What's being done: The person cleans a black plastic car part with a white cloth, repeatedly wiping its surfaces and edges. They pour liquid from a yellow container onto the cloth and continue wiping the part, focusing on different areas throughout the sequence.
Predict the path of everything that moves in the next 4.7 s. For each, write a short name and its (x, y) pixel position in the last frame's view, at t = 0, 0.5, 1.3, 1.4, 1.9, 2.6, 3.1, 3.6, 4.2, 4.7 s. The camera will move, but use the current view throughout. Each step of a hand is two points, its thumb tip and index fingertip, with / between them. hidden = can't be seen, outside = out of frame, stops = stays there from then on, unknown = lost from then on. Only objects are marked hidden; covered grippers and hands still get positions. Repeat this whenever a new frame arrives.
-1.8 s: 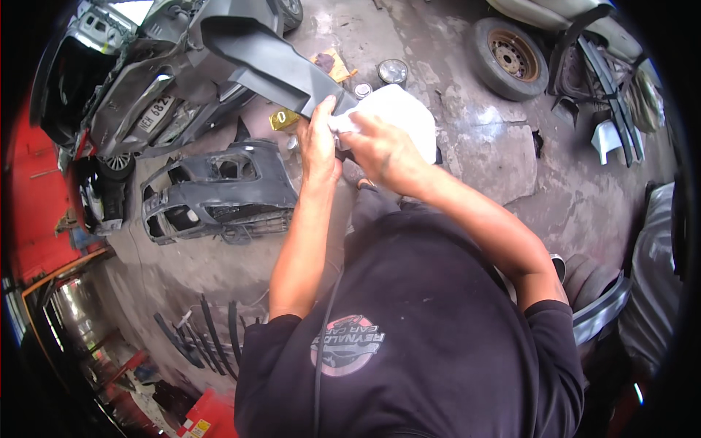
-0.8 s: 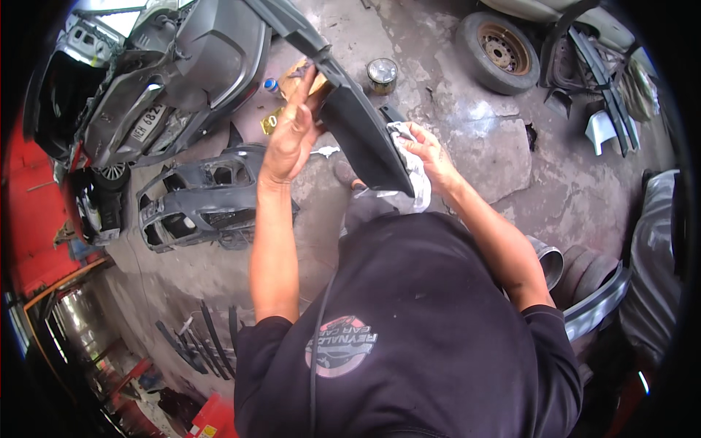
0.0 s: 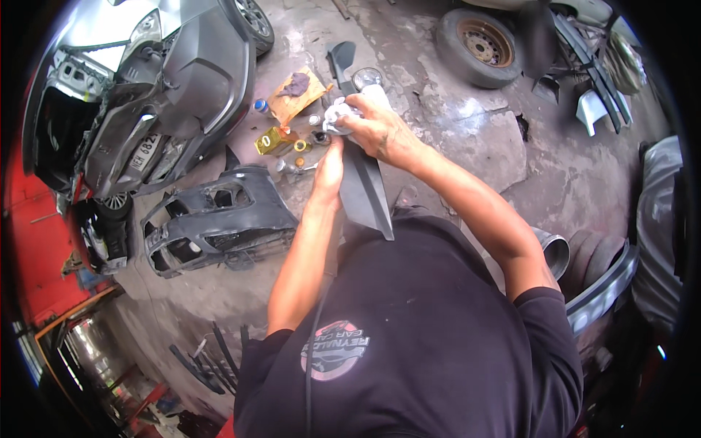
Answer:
black plastic car trim panel: (355, 148) (347, 129) (366, 142) (362, 126) (351, 107) (353, 102) (321, 94) (361, 107) (369, 137) (428, 164)
white cloth: (348, 111) (351, 119) (374, 113) (377, 93) (377, 93) (380, 85) (390, 156) (394, 87) (390, 155) (424, 203)
left hand: (336, 132)/(359, 136) (326, 112)/(361, 117) (350, 121)/(370, 119) (353, 124)/(367, 117) (335, 127)/(360, 119) (324, 116)/(355, 108) (305, 110)/(334, 98) (341, 128)/(362, 125) (362, 142)/(370, 140) (415, 164)/(412, 166)
right hand: (357, 127)/(347, 118) (363, 149)/(352, 129) (378, 140)/(370, 124) (380, 120)/(376, 104) (380, 121)/(377, 105) (385, 112)/(384, 94) (388, 177)/(389, 161) (390, 103)/(394, 94) (376, 170)/(388, 149) (419, 193)/(434, 189)

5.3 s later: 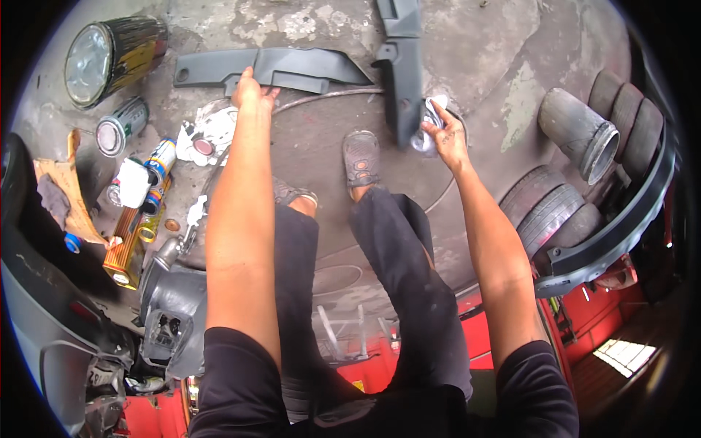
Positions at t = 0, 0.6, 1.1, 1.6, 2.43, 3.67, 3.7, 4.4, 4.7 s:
black plastic car trim panel: (401, 55) (398, 29) stops
black plastic car trim panel: (268, 68) hidden hidden hidden (168, 433) (190, 411) stops
white cloth: (432, 126) (415, 326) hidden hidden (295, 399) (153, 283) (149, 279) (132, 250) (136, 259)
yellow rectangular metal can: (126, 247) (126, 247) (126, 247) (126, 247) (126, 247) (126, 247) (126, 247) (128, 272) (123, 291)
left hand: (247, 64)/(253, 71) (259, 362)/(262, 328) outside outside (177, 383)/(178, 379) (168, 312)/(145, 305) (160, 300)/(134, 297) (132, 280)/(117, 262) (132, 295)/(120, 272)
right hand: (423, 124)/(433, 100) (429, 346)/(472, 258) unknown

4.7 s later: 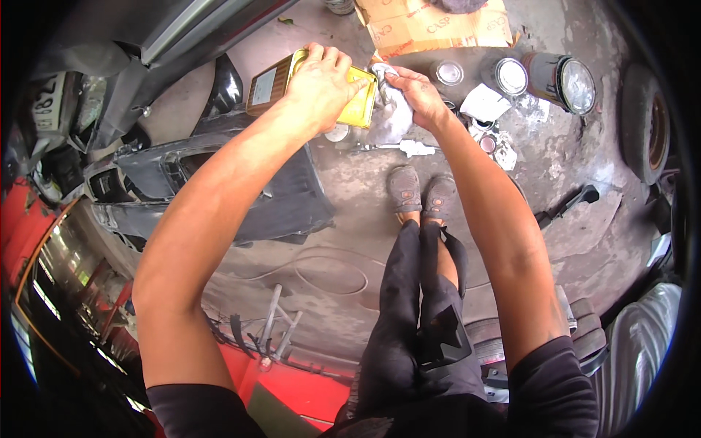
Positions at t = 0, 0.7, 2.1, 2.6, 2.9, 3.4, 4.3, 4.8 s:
black plastic car trim panel: (442, 333) (442, 333) (419, 336) (466, 342) outside outside outside outside
white cloth: (389, 107) (377, 113) (463, 278) (477, 348) (499, 412) (570, 435) outside hidden
yellow rectangular metal can: (307, 88) (285, 92) (313, 83) stops
left hand: (324, 108)/(355, 82) (322, 113)/(346, 85) (393, 352)/(414, 305) (432, 313)/(447, 265) (469, 409)/(521, 351) outside/(553, 413) unknown
right hand: (383, 73)/(375, 71) (372, 80)/(364, 81) (492, 255)/(474, 237) (511, 339)/(500, 311) (534, 403)/(534, 380) outside outside unknown

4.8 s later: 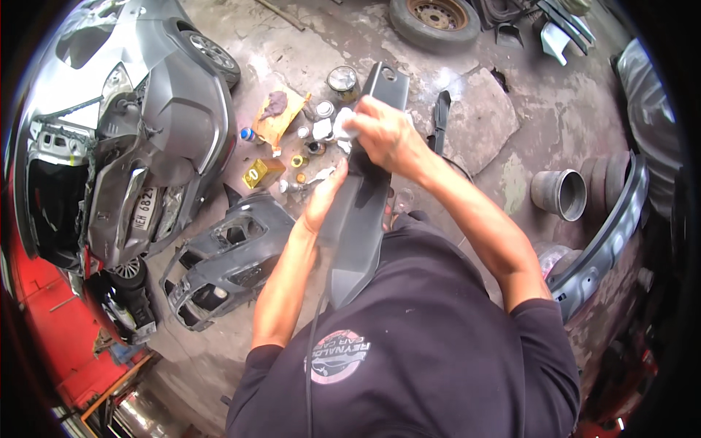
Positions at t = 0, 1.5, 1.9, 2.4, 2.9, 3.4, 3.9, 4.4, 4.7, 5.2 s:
black plastic car trim panel: (366, 181) (363, 187) (356, 170) (345, 165) (350, 165) (348, 169) (352, 168) (362, 178) (350, 173) (344, 153)
white cloth: (345, 125) (378, 101) (387, 64) (354, 80) (372, 55) (354, 149) (370, 147) (360, 147) (344, 136) (372, 169)
left hand: (333, 160)/(376, 170) (362, 213)/(359, 174) (354, 211)/(362, 194) (344, 212)/(364, 186) (344, 206)/(367, 184) (325, 180)/(363, 176) (311, 170)/(372, 171) (329, 180)/(375, 183) (309, 161)/(366, 163) (312, 138)/(350, 136)
right hand: (368, 133)/(354, 126) (399, 108)/(379, 101) (388, 89)/(376, 71) (371, 84)/(360, 73) (376, 78)/(372, 69) (363, 154)/(351, 147) (383, 157)/(367, 143) (371, 151)/(355, 143) (359, 151)/(345, 135) (352, 194)/(348, 190)

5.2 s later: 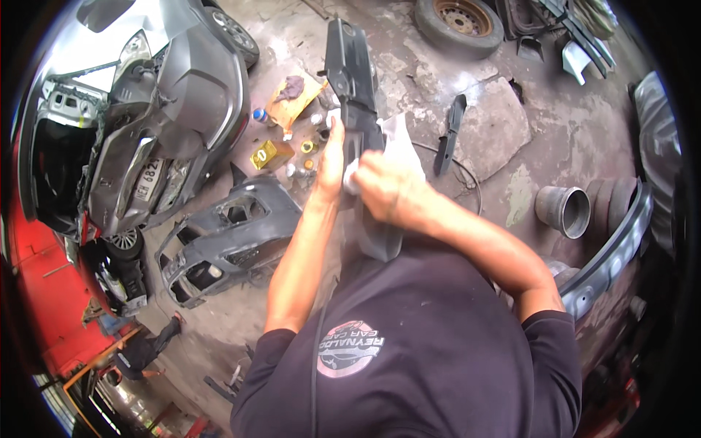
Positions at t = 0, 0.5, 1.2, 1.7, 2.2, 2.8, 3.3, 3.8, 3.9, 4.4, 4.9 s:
black plastic car trim panel: (361, 134) (351, 125) (349, 127) (358, 143) (343, 134) (363, 152) (369, 155) (369, 161) (365, 160) (351, 152) (353, 156)
white cloth: (389, 151) (351, 140) (368, 114) (370, 139) (367, 161) (404, 185) (357, 178) (371, 194) (361, 170) (421, 173) (404, 183)
left hand: (332, 114)/(370, 118) (324, 113)/(363, 116) (332, 121)/(365, 119) (324, 127)/(357, 123) (313, 116)/(357, 120) (363, 122)/(373, 136) (352, 128)/(378, 134) (350, 129)/(371, 128) (345, 129)/(367, 132) (338, 121)/(357, 127) (350, 129)/(364, 136)
right hand: (367, 174)/(363, 170) (357, 154)/(360, 145) (367, 111)/(368, 103) (361, 159)/(343, 147) (382, 160)/(363, 147) (382, 223)/(362, 218) (370, 188)/(356, 183) (375, 212)/(352, 215) (375, 191)/(355, 190) (380, 178)/(377, 171) (380, 209)/(382, 208)

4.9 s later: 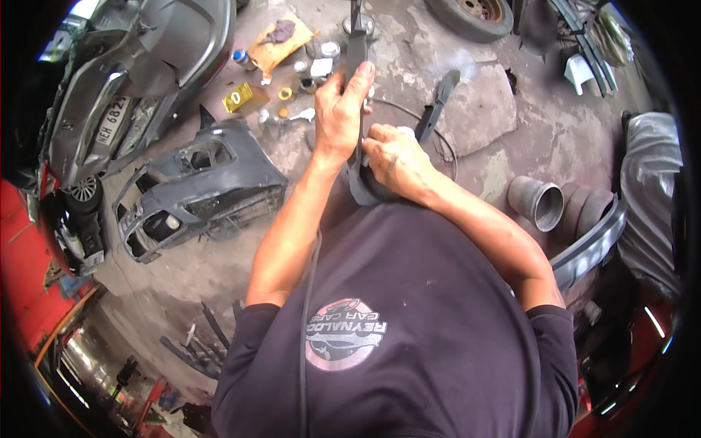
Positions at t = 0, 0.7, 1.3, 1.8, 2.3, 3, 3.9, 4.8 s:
black plastic car trim panel: (357, 93) (348, 91) (322, 62) (288, 35) (264, 22) (259, 15) (300, 34) (319, 71)
white cloth: (403, 135) (390, 137) (402, 138) (407, 117) (371, 112) (368, 99) (398, 105) (375, 55)
left hand: (363, 62)/(373, 75) (342, 56)/(358, 69) (327, 33)/(336, 38) (276, 51)/(305, 33) (297, 74)/(287, 20) (279, 59)/(287, 16) (262, 54)/(316, 42) (338, 75)/(342, 63)
right hand: (372, 159)/(374, 158) (383, 169)/(382, 168) (416, 156)/(398, 146) (376, 153)/(372, 146) (351, 100)/(349, 98) (347, 94)/(348, 89) (323, 81)/(319, 70) (371, 56)/(364, 37)

